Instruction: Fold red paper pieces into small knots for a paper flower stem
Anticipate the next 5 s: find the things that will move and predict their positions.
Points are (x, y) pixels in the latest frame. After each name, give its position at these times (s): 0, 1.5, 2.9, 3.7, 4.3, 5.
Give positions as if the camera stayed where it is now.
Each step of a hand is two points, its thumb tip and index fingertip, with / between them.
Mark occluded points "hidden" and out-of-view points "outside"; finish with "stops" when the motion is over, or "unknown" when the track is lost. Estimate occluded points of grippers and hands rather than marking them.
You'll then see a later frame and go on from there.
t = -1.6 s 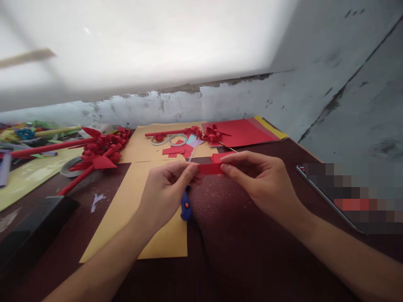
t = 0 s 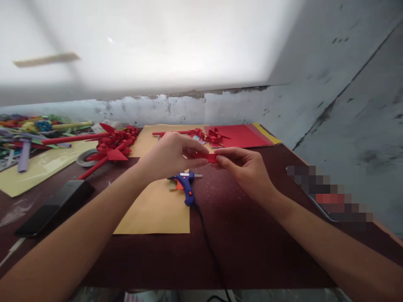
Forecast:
small folded red paper: (211, 158) (212, 163) (213, 161) (215, 160) (214, 166) (214, 167)
left hand: (209, 161)/(211, 158) (207, 165)/(208, 166) (211, 170)/(208, 163) (211, 166)/(209, 169) (212, 168)/(205, 175) (212, 172)/(204, 175)
right hand: (215, 157)/(215, 152) (220, 163)/(217, 161) (218, 175)/(218, 163) (220, 169)/(222, 166) (221, 169)/(227, 175) (219, 173)/(225, 176)

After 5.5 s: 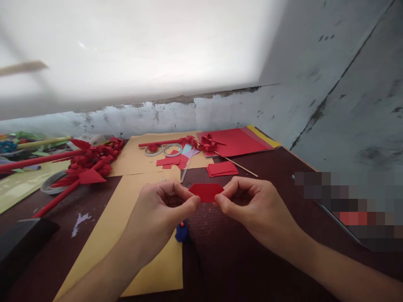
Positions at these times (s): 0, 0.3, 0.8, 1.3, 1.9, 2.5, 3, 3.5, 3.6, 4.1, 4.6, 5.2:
small folded red paper: (207, 193) (206, 193) (207, 191) (207, 191) (205, 188) (206, 193) (204, 200) (206, 203) (205, 205) (208, 199) (208, 198) (211, 207)
left hand: (203, 196)/(193, 206) (201, 196)/(192, 206) (202, 197)/(193, 205) (203, 197)/(194, 204) (200, 194)/(187, 202) (206, 198)/(193, 182) (214, 211)/(209, 198) (215, 228)/(208, 205) (214, 233)/(207, 210) (215, 231)/(210, 212) (216, 221)/(212, 214) (206, 207)/(209, 188)
right hand: (213, 200)/(222, 205) (216, 197)/(222, 206) (217, 196)/(223, 204) (219, 197)/(225, 205) (216, 191)/(231, 192) (219, 193)/(221, 187) (209, 204)/(203, 189) (213, 202)/(211, 185) (214, 199)/(211, 185) (216, 189)/(217, 178) (210, 203)/(211, 180) (212, 197)/(218, 187)

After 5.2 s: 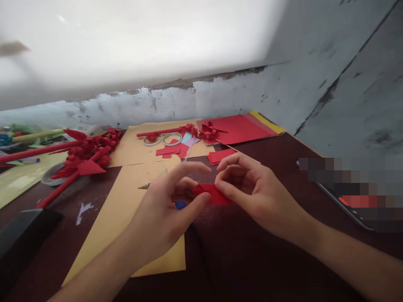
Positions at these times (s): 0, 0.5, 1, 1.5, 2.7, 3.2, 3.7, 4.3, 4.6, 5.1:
small folded red paper: (213, 195) (214, 183) (214, 186) (214, 176) (208, 184) (210, 188) (210, 189) (213, 189) stops
left hand: (208, 194)/(211, 175) (211, 194)/(213, 179) (213, 196)/(215, 181) (208, 183)/(206, 176) (207, 189)/(200, 198) (209, 193)/(199, 201) (208, 194)/(199, 203) (209, 194)/(201, 195) (206, 188)/(207, 188) (208, 195)/(214, 192)
right hand: (214, 184)/(221, 174) (218, 171)/(219, 174) (220, 175)/(214, 180) (218, 183)/(214, 177) (214, 195)/(218, 190) (217, 191)/(228, 197) (216, 192)/(228, 198) (218, 198)/(233, 196) (216, 196)/(231, 187) (213, 198)/(226, 188)

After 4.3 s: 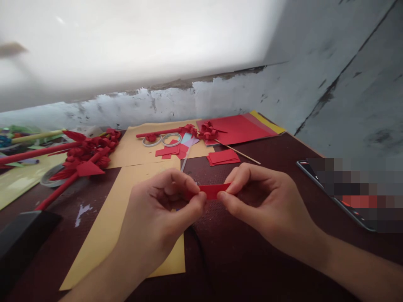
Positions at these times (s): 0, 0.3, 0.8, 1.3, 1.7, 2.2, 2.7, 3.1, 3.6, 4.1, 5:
small folded red paper: (212, 191) (213, 190) (213, 192) (212, 190) (211, 189) (211, 191) (208, 189) (207, 186) (208, 185) (209, 181) (206, 182)
left hand: (207, 196)/(200, 197) (204, 190)/(206, 190) (207, 197)/(213, 195) (212, 194)/(209, 189) (206, 190)/(202, 180) (211, 193)/(209, 186) (210, 192)/(208, 184) (207, 188)/(203, 181) (202, 182)/(204, 185) (198, 182)/(204, 176) (206, 187)/(208, 188)
right hand: (217, 200)/(232, 198) (215, 199)/(230, 189) (211, 200)/(225, 190) (212, 203)/(227, 191) (212, 200)/(227, 188) (212, 205)/(224, 190) (211, 200)/(221, 187) (212, 191)/(214, 178) (213, 181)/(211, 181) (223, 174)/(219, 173) (212, 179)/(213, 185)

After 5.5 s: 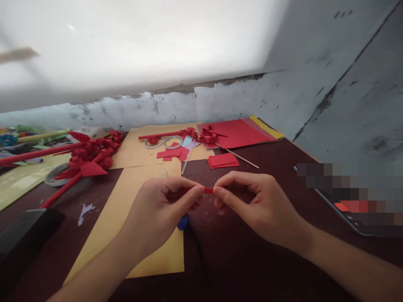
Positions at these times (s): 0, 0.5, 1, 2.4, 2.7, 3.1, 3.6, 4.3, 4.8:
left hand: (205, 187)/(208, 195) (207, 189)/(205, 202) (200, 174)/(204, 196) (199, 180)/(203, 190) (202, 183)/(204, 188) (205, 189)/(204, 187) (203, 192)/(204, 183) (197, 178)/(202, 174) (204, 191)/(206, 188)
right hand: (210, 194)/(213, 197) (211, 190)/(214, 194) (211, 188)/(218, 197) (216, 176)/(212, 186) (213, 179)/(212, 187) (212, 184)/(212, 187) (213, 180)/(211, 179) (211, 187)/(208, 183) (214, 184)/(210, 180)

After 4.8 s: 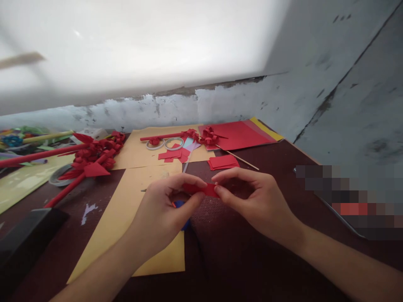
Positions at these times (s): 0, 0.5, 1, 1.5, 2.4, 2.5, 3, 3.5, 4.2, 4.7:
small folded red paper: (205, 190) (205, 190) (210, 207) (211, 187) (211, 195) (212, 195) (213, 196) stops
left hand: (205, 192)/(207, 189) (204, 189)/(203, 176) (211, 197)/(204, 187) (206, 191)/(201, 185) (205, 190)/(205, 188) (207, 190)/(206, 186) (208, 192)/(207, 192) (207, 193)/(207, 194) (206, 195)/(211, 192) (206, 195)/(212, 194)
right hand: (214, 185)/(211, 181) (209, 197)/(205, 184) (207, 207)/(209, 205) (213, 190)/(222, 194) (208, 199)/(213, 203) (208, 199)/(211, 202) (208, 200)/(212, 202) (207, 201)/(211, 203) (207, 202)/(212, 203) (208, 204)/(211, 204)

